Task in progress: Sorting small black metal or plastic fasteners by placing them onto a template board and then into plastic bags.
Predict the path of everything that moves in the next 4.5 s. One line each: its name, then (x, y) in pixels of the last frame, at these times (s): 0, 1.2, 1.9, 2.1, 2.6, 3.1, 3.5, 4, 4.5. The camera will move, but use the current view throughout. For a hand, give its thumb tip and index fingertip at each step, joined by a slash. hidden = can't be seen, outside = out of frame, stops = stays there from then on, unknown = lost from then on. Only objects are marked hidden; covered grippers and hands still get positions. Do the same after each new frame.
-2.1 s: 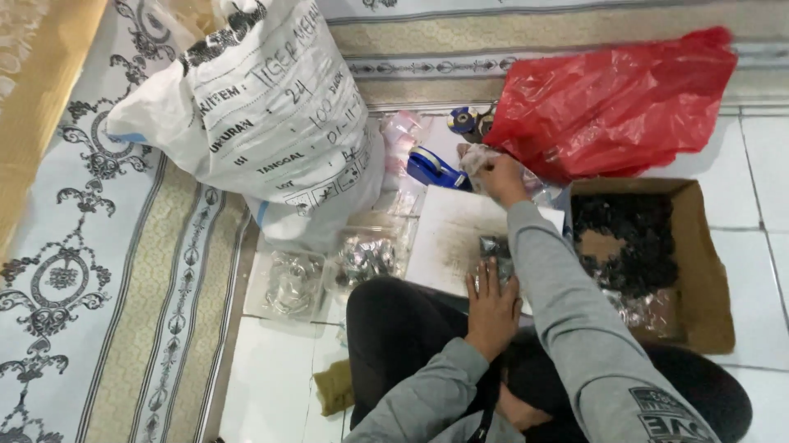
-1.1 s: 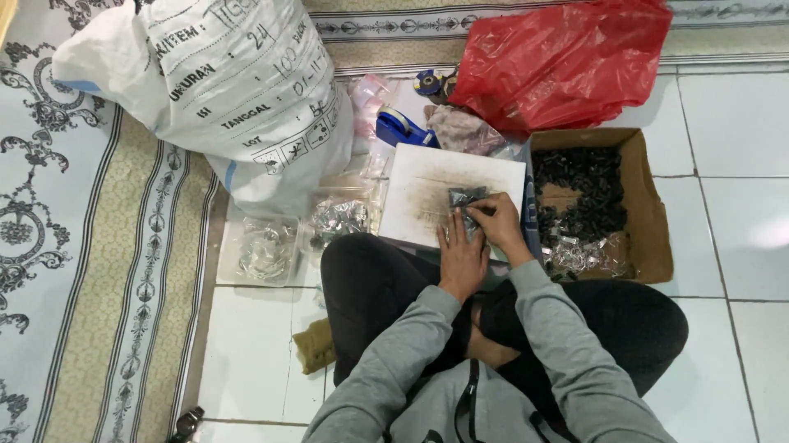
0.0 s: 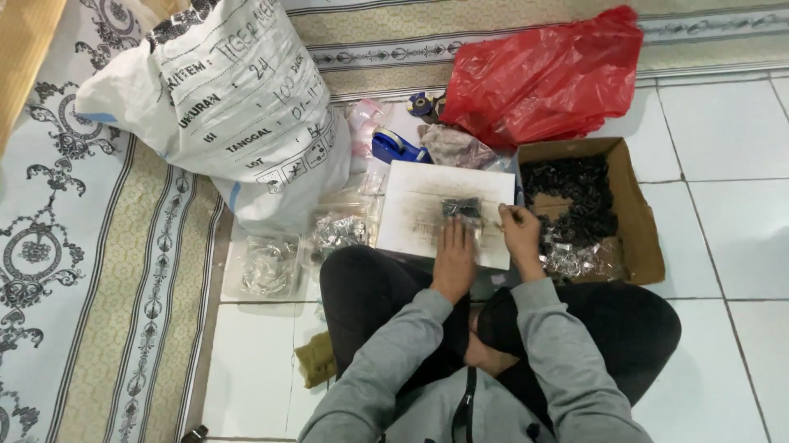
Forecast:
left hand: (471, 251)/(472, 227) (439, 215)/(430, 216) (454, 245)/(442, 204) (437, 224)/(423, 215) (451, 205)/(433, 208) (460, 205)/(437, 208) (466, 214)/(453, 208) (461, 222)/(458, 212) (436, 206)/(447, 202)
right hand: (501, 207)/(500, 211) (477, 213)/(484, 210) (465, 239)/(459, 208) (468, 225)/(478, 215) (468, 211)/(475, 204) (476, 211)/(478, 214) (469, 217)/(477, 213) (476, 210)/(486, 206) (489, 207)/(482, 204)

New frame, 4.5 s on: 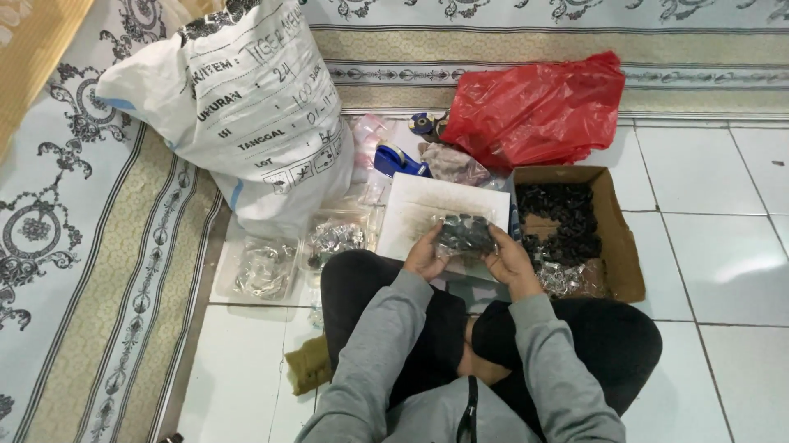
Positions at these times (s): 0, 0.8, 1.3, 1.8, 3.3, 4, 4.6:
clear plastic bag of black clips: (465, 235) (432, 221) (386, 220) (297, 240) (263, 260) (252, 258) (259, 259)
left hand: (440, 220)/(451, 218) (391, 218)/(409, 209) (337, 226)/(355, 211) (246, 257)/(259, 240) (226, 273)/(238, 264) (235, 269)/(219, 256) (284, 284)/(262, 276)
right hand: (491, 226)/(484, 222) (480, 207)/(452, 207) (405, 205)/(394, 204) (304, 208)/(300, 213) (250, 230)/(256, 226) (251, 233)/(243, 229) (352, 226)/(331, 215)

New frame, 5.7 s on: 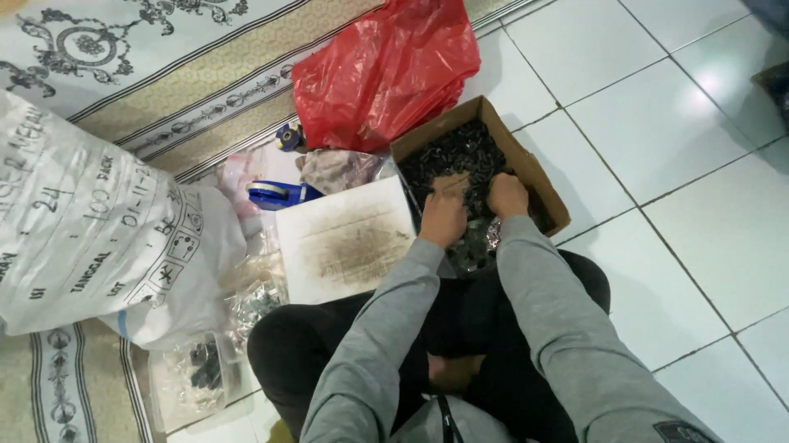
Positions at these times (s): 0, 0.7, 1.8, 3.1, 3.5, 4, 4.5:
small stack of black clips: hidden (435, 173) (384, 211) (447, 190) (449, 188) (449, 187) (455, 187)
left hand: (460, 205)/(458, 204) (437, 170)/(440, 164) (391, 210)/(397, 201) (459, 184)/(462, 181) (460, 184)/(466, 177) (457, 181)/(464, 174) (465, 182)/(470, 172)
right hand: (499, 190)/(496, 194) (481, 179)/(482, 173) (454, 200)/(453, 197) (470, 184)/(465, 182) (470, 187)/(467, 182) (469, 183)/(468, 179) (468, 179)/(473, 174)

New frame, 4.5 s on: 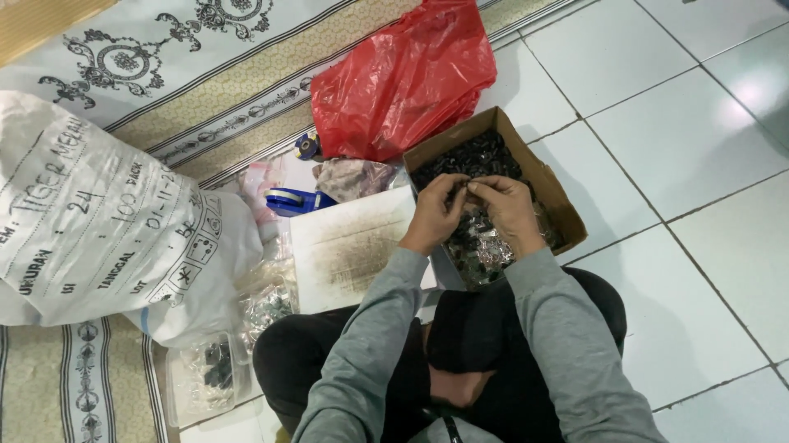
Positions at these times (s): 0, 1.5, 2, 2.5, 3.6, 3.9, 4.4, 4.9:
small stack of black clips: (452, 193) (443, 189) (437, 192) (447, 185) (394, 212) (392, 216) (388, 223) (391, 251)
left hand: (462, 188)/(467, 178) (451, 185)/(459, 182) (448, 188)/(453, 183) (453, 182)/(456, 170) (407, 208)/(407, 202) (404, 211)/(404, 202) (402, 219)/(403, 211) (405, 245)/(405, 238)
right hand: (467, 185)/(472, 180) (463, 186)/(465, 181) (457, 185)/(461, 179) (461, 177)/(467, 175) (453, 194)/(455, 194) (450, 198)/(452, 204) (433, 193)/(432, 190) (414, 245)/(412, 243)

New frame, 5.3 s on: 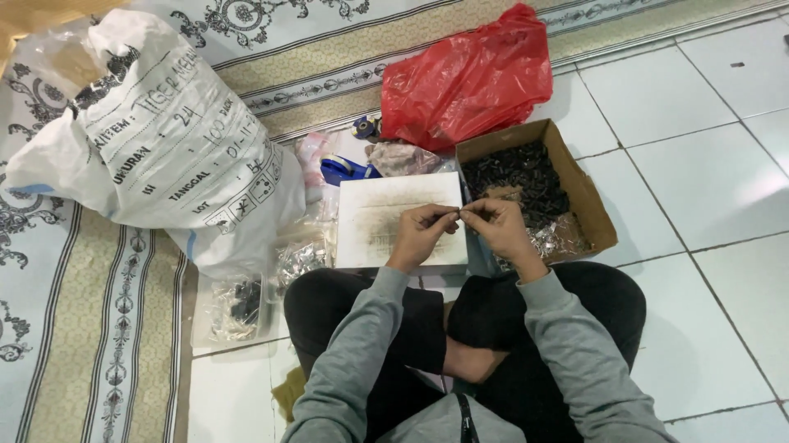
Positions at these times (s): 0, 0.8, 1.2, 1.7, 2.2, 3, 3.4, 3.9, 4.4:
small stack of black clips: (444, 217) (430, 196) (405, 195) (408, 193) (404, 193) (406, 203) (445, 216) (450, 206) (462, 207)
left hand: (455, 215)/(457, 209) (441, 192)/(442, 184) (411, 196)/(410, 187) (411, 195)/(412, 190) (410, 193)/(410, 190) (411, 204)/(410, 198) (448, 215)/(452, 207) (455, 201)/(461, 195) (474, 200)/(474, 186)
right hand: (464, 213)/(464, 213) (447, 196)/(450, 186) (439, 182)/(437, 177) (435, 182)/(431, 178) (434, 186)/(432, 180) (524, 204)/(533, 190) (496, 197)/(496, 189) (498, 188)/(496, 185) (478, 198)/(477, 209)

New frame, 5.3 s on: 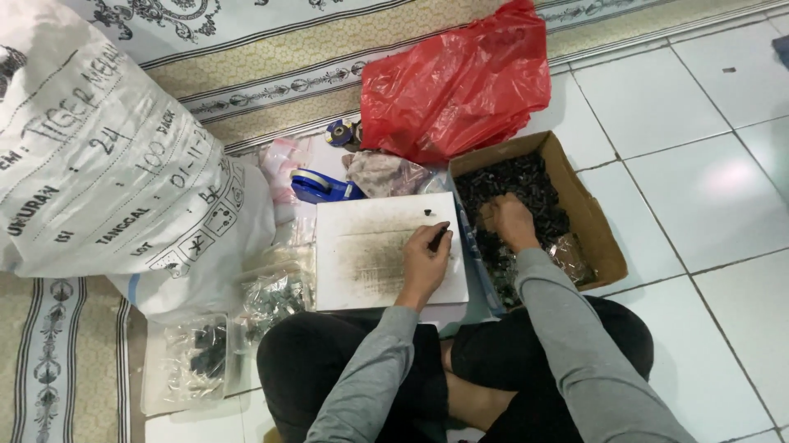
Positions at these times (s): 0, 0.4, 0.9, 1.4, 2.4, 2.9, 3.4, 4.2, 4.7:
small stack of black clips: (438, 236) (445, 243) (488, 242) (500, 241) (497, 246) (491, 244) (492, 243) (487, 242) (501, 249)
left hand: (449, 232)/(449, 224) (452, 241)/(460, 236) (503, 243)/(499, 245) (523, 239)/(497, 249) (528, 246)/(498, 255) (522, 245)/(487, 253) (526, 244)/(489, 252) (512, 243)/(487, 256) (518, 249)/(495, 267)
right hand: (495, 207)/(495, 207) (511, 205)/(514, 196) (522, 243)/(523, 233) (536, 248)/(534, 239) (535, 251)/(535, 248) (530, 252)/(530, 252) (527, 251)/(530, 243) (524, 247)/(524, 244) (517, 245)/(516, 244)

